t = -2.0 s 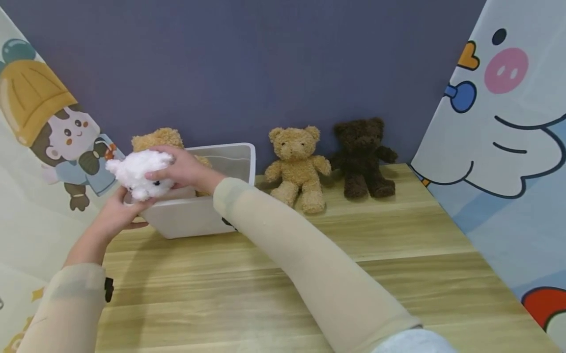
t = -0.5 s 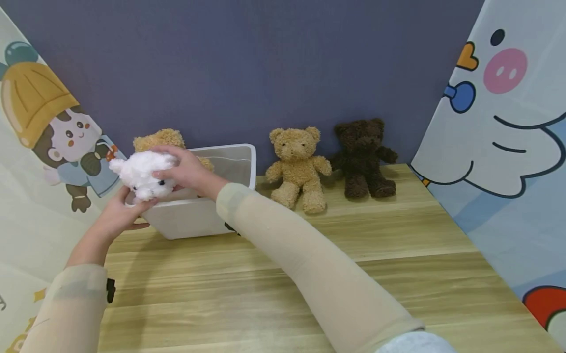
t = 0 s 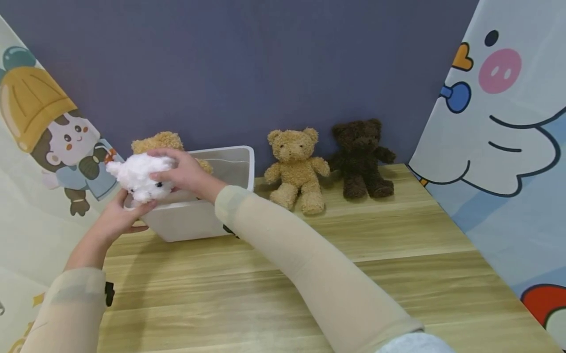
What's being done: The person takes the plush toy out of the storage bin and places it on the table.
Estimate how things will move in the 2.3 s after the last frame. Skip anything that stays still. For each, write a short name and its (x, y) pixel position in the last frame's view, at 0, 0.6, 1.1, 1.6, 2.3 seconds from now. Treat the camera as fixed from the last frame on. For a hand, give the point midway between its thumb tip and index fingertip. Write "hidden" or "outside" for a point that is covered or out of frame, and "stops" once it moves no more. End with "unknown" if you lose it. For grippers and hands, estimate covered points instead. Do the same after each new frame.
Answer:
white plush teddy bear: (148, 181) (151, 172) (145, 149) (171, 128) (176, 136)
left hand: (142, 190) (147, 193) (142, 190) (141, 191) (153, 200)
right hand: (145, 165) (145, 145) (148, 112) (204, 98) (247, 120)

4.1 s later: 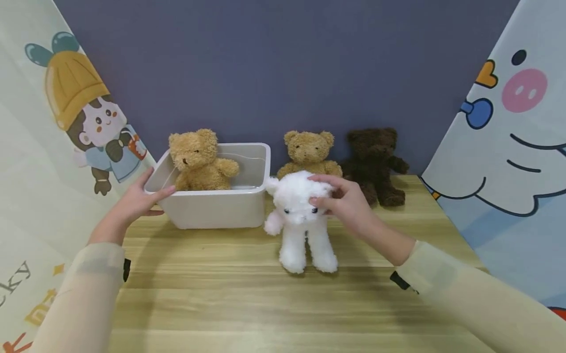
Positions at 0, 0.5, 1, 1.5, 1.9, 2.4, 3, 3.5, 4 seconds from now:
white plush teddy bear: (302, 218) (312, 220) (315, 213) (316, 211) (314, 212) (305, 208) (315, 195) (311, 187) (311, 190)
right hand: (311, 188) (320, 191) (321, 182) (322, 174) (317, 173) (321, 170) (331, 162) (327, 158) (325, 162)

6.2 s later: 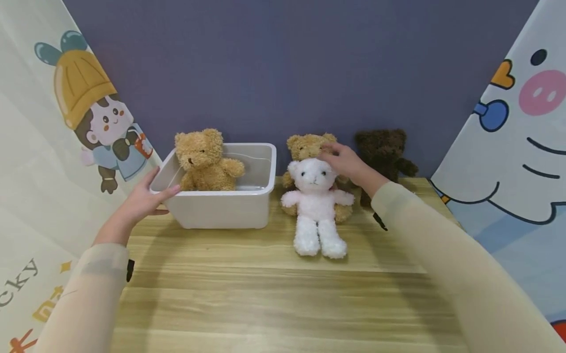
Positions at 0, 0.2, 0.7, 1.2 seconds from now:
right hand: (322, 148) (317, 126) (264, 104) (212, 112)

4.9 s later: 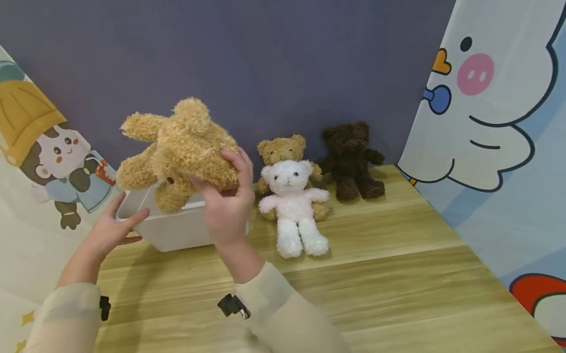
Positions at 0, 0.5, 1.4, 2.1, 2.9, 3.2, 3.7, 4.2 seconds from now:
tan plush teddy bear: (177, 155) (229, 147) (303, 155) (359, 161) (372, 200) (367, 204) (367, 200) (367, 200)
white plastic storage bin: (183, 207) (187, 205) (188, 203) (188, 202) (189, 201) (190, 200) (202, 195) (193, 196)
left hand: (131, 200) (133, 201) (135, 200) (134, 199) (135, 198) (136, 197) (148, 192) (138, 193)
right hand: (205, 163) (268, 157) (344, 150) (400, 145) (383, 164) (376, 172) (376, 170) (374, 168)

